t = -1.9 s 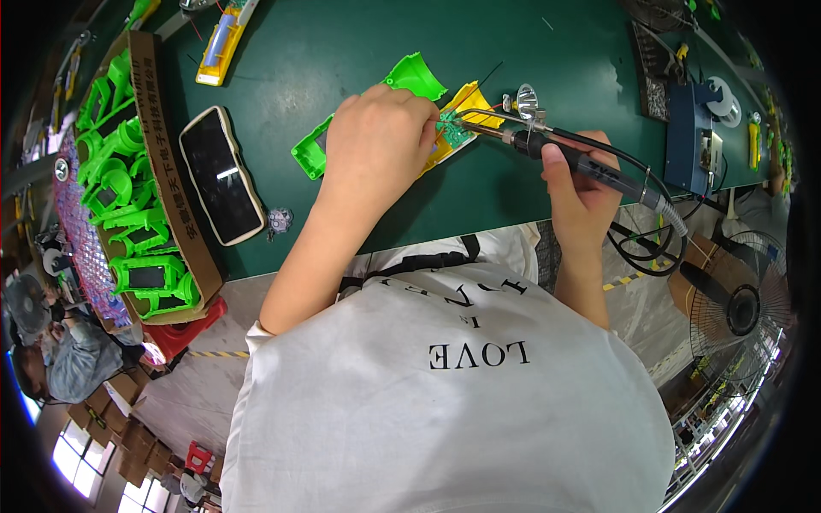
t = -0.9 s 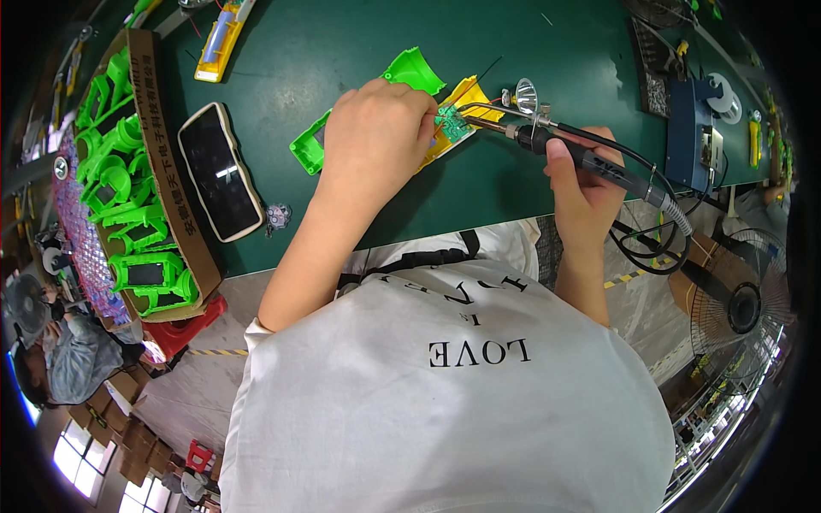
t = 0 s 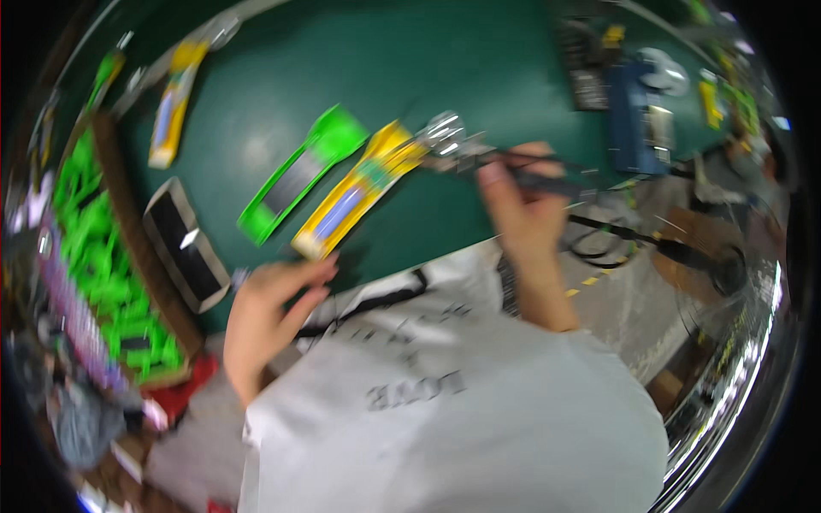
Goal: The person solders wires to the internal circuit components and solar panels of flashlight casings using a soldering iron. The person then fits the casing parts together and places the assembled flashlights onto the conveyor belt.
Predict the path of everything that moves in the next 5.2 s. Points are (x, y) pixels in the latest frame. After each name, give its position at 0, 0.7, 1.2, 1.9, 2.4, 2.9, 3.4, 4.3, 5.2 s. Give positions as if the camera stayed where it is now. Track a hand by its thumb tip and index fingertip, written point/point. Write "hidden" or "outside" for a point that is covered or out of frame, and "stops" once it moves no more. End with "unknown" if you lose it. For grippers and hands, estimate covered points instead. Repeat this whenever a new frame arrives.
soldering iron with solder feed tube: (513, 174) (510, 180) (515, 192) (488, 185) (484, 183) (481, 181) stops
left hand: (316, 293)/(322, 261) (325, 222)/(324, 215) (354, 207)/(352, 202) (355, 203)/(351, 202) (361, 196)/(354, 198) (361, 194)/(354, 196) unknown
right hand: (481, 170)/(490, 162) (480, 176)/(483, 171) (495, 188)/(500, 174) (462, 180)/(469, 170) (459, 178)/(463, 169) (456, 175)/(461, 169) stops

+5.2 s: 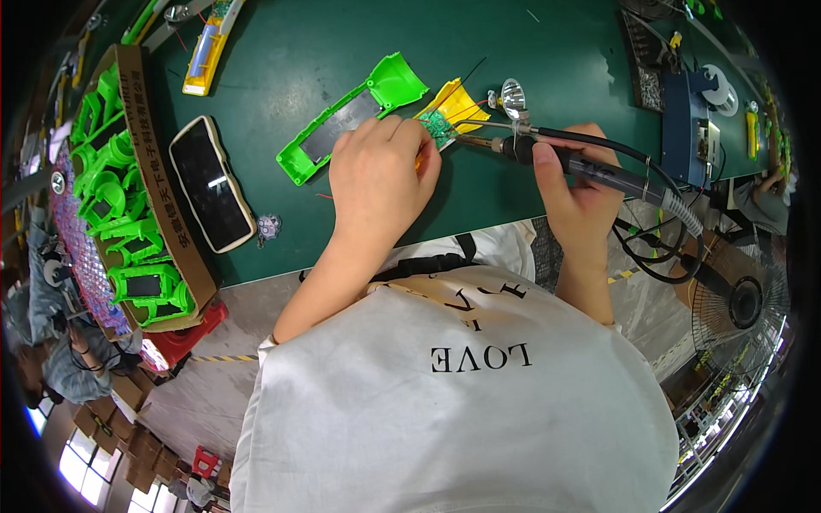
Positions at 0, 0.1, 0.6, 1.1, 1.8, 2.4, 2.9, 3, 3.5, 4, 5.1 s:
soldering iron with solder feed tube: (557, 156) (556, 155) (557, 155) (558, 156) (556, 156) (568, 157) (587, 152) (595, 152) (608, 138) (619, 147) (644, 175)
green casing half with solar panel: (349, 118) (349, 118) (349, 118) (349, 118) (349, 118) (349, 118) (349, 118) (349, 118) (349, 118) (392, 125) (427, 115)
yellow casing half with battery, circuit board and wired reflector: (427, 133) (427, 133) (427, 133) (427, 133) (427, 133) (427, 133) (420, 137) (418, 138) (428, 169) stops
right hand: (531, 147)/(539, 140) (531, 147)/(539, 141) (532, 146)/(540, 140) (532, 147)/(540, 140) (530, 146)/(539, 141) (545, 143)/(550, 139) (571, 141)/(576, 135) (585, 141)/(590, 135) (613, 128)/(611, 126) (622, 136)/(624, 132) (629, 151)/(624, 145)

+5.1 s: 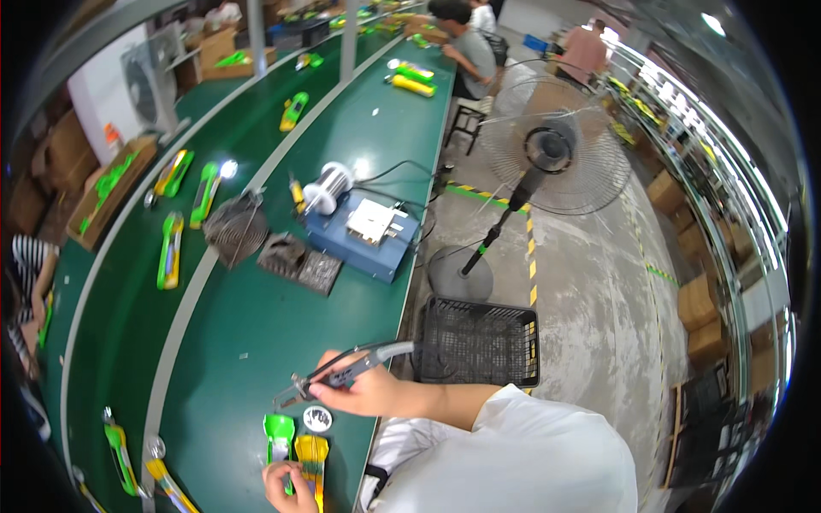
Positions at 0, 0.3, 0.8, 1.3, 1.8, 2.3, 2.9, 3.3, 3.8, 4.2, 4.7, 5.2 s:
soldering iron with solder feed tube: (343, 374) (342, 380) (305, 413) (295, 431) (295, 433) (294, 436) (294, 438) (294, 438) (293, 436) (294, 421) (298, 354) (295, 364)
left hand: (295, 470)/(293, 468) (292, 483)/(287, 483) (290, 493)/(287, 494) (289, 489)/(283, 488) (285, 486)/(283, 485) (282, 486)/(282, 486) (281, 486)/(282, 487) (282, 486)/(281, 486) (282, 485)/(281, 485) (284, 488)/(283, 486) (293, 492)/(289, 486) (290, 496)/(285, 495)
right hand: (316, 393)/(315, 388) (325, 389)/(326, 385) (298, 417)/(295, 412) (290, 440)/(287, 436) (288, 442)/(287, 439) (289, 445)/(286, 441) (287, 447)/(286, 443) (288, 447)/(287, 443) (288, 445)/(287, 442) (287, 423)/(285, 418) (294, 354)/(291, 345) (291, 363)/(287, 355)

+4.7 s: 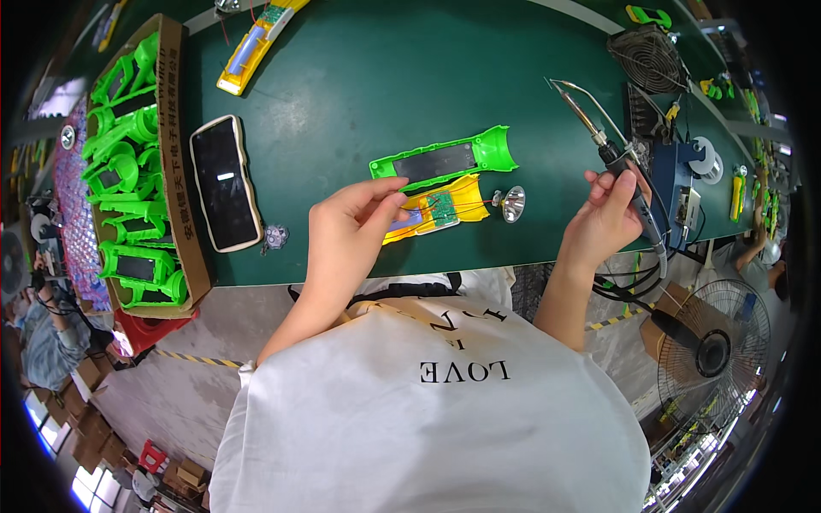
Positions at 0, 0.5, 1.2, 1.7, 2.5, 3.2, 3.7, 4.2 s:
soldering iron with solder feed tube: (623, 174) (612, 171) (586, 169) (520, 179) (511, 176) (509, 178) (506, 184) (505, 183)
left hand: (397, 196)/(399, 187) (383, 193)/(378, 186) (382, 188)/(376, 183) (389, 187)/(383, 181) (391, 184)/(383, 182) unknown
right hand: (628, 172)/(625, 162) (622, 171)/(613, 157) (591, 166)/(584, 155) (506, 170)/(508, 166) (496, 170)/(499, 164) (493, 171)/(496, 168) (487, 180)/(492, 172) (488, 179)/(491, 170)

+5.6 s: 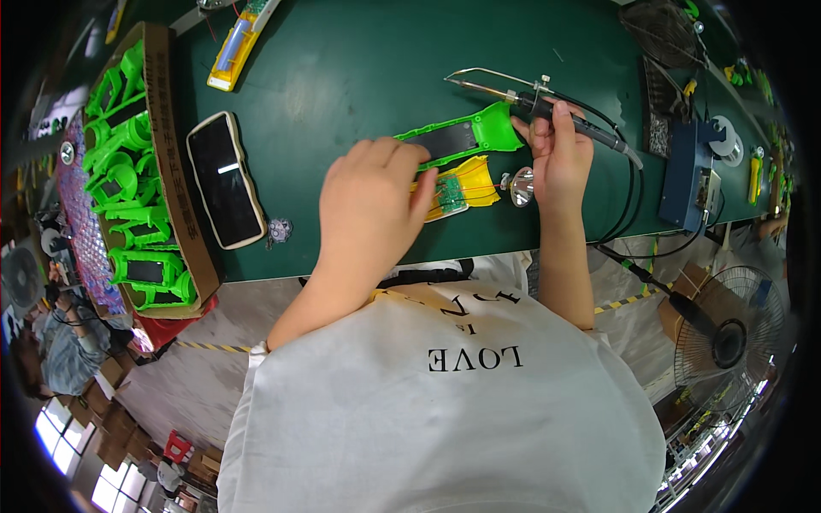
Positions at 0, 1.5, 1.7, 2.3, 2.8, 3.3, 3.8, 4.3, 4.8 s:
soldering iron with solder feed tube: (557, 115) (567, 168) (563, 167) (556, 165) (555, 165) (554, 165) (554, 164) (581, 166) (566, 170)
green casing half with solar panel: (452, 140) (434, 145) stops
left hand: (422, 173)/(415, 160) (440, 162)/(442, 157) stops
right hand: (559, 106)/(547, 102) (543, 157)/(550, 153) (538, 156)/(546, 153) (531, 154)/(539, 153) (530, 154)/(539, 154) (526, 154)/(536, 154) (528, 154)/(539, 152) (562, 152)/(572, 148) (542, 159)/(552, 155)

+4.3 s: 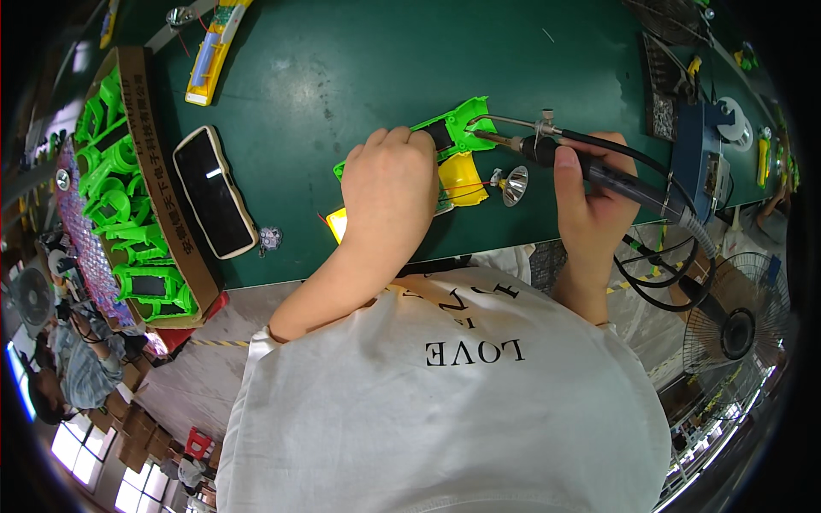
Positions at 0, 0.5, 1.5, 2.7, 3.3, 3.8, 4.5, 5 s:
soldering iron with solder feed tube: (575, 160) (558, 165) (541, 143) stops
right hand: (552, 146)/(565, 140) (531, 154)/(542, 149) (513, 134)/(527, 134) stops

